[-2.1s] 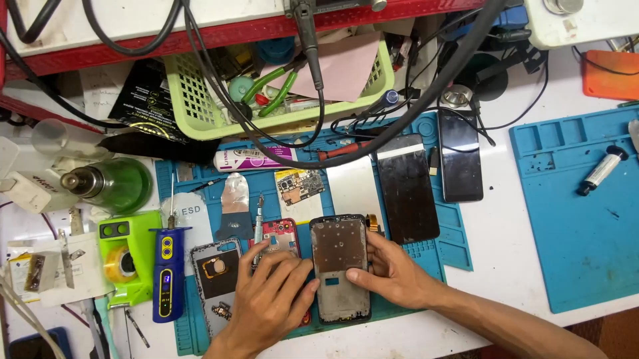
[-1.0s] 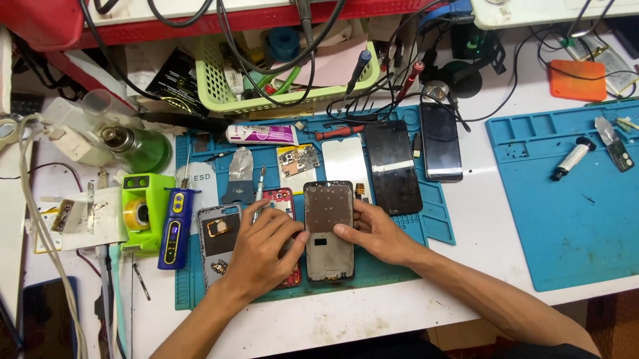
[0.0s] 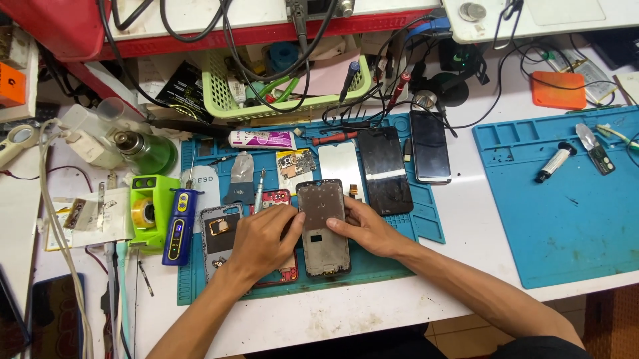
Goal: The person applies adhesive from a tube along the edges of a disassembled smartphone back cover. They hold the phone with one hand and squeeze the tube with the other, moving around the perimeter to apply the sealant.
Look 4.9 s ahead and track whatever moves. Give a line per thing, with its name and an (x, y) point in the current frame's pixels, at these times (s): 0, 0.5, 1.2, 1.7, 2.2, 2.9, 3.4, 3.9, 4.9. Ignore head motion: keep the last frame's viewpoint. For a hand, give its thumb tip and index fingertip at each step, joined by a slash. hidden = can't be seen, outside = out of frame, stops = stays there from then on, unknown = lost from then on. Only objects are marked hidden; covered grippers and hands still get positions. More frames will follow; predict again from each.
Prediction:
grey metal phone frame: (323, 227) (323, 230) (323, 231) (323, 230) (323, 230) (326, 239) (323, 238) (325, 238) (325, 244)
white and purple adhesive tube: (263, 140) (263, 140) (263, 140) (263, 140) (263, 140) (263, 145) (269, 140) (268, 139) (325, 220)
left hand: (303, 213)/(298, 224) (301, 216)/(297, 226) (225, 177)/(233, 183) (219, 184)/(223, 172) (220, 151)/(224, 142) (233, 156)/(233, 134) (244, 152)/(236, 135) (233, 129)/(244, 128) (287, 198)/(296, 203)
right hand: (328, 220)/(319, 196) (327, 226)/(322, 190) (326, 231)/(324, 194) (326, 229)/(327, 188) (326, 230)/(325, 192) (334, 235)/(336, 228) (333, 233)/(345, 237) (336, 228)/(348, 242) (339, 226)/(323, 225)

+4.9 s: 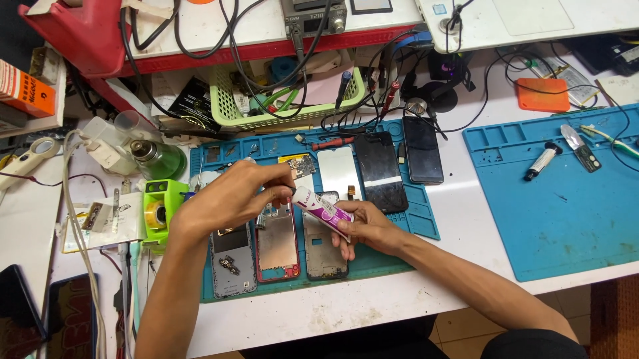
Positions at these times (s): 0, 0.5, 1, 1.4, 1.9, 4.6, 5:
white and purple adhesive tube: (323, 210) (323, 211) (321, 211) (330, 203) (329, 204) (293, 212) (295, 215)
left hand: (289, 193)/(297, 197) (286, 185)/(294, 193) (285, 187)/(291, 200) (296, 192)/(303, 191) (295, 195)/(304, 188) (313, 209)/(302, 185) (314, 214)/(302, 190)

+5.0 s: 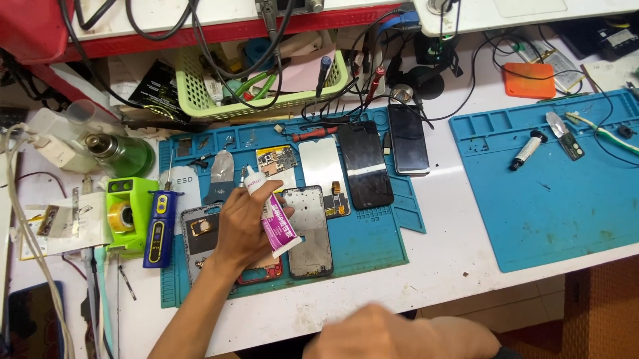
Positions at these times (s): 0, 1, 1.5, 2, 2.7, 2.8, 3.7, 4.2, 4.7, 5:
white and purple adhesive tube: (274, 215) (273, 237) (222, 200) (232, 213) (237, 211) stops
left hand: (295, 213)/(281, 188) (300, 223)/(282, 198) (233, 192)/(252, 174) (256, 204)/(260, 188) (261, 203)/(264, 193) stops
right hand: outside (314, 239)/(312, 210) (309, 232)/(302, 210) (309, 232)/(303, 212) (311, 223)/(305, 211) stops

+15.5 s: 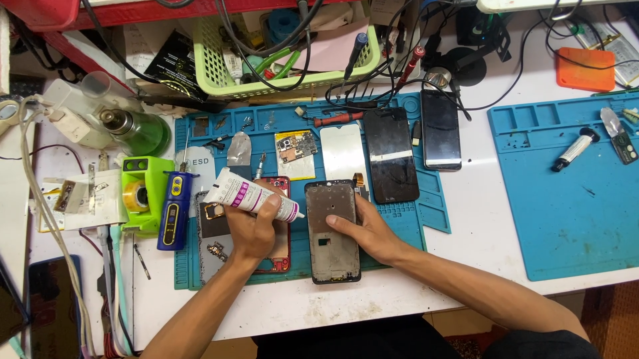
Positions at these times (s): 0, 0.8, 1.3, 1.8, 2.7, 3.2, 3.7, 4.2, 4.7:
grey metal phone frame: (332, 232) (333, 233) (333, 233) (333, 233) (333, 232) (333, 227) (331, 218) stops
white and purple adhesive tube: (254, 197) (254, 198) (254, 198) (251, 198) (253, 197) (253, 185) (262, 184) (259, 192) (255, 193)
left hand: (277, 198)/(284, 201) (278, 200)/(282, 204) (278, 199)/(282, 198) (276, 198)/(282, 197) (276, 197)/(284, 199) (267, 183)/(291, 188) (275, 185)/(297, 191) (275, 193)/(294, 196) (275, 195)/(286, 200)
right hand: (330, 218)/(326, 209) (330, 218)/(326, 207) (330, 218)/(326, 206) (330, 218)/(326, 206) (330, 218)/(326, 207) (328, 226)/(328, 212) (330, 211)/(322, 198) (330, 209)/(321, 192) (330, 212)/(321, 193)

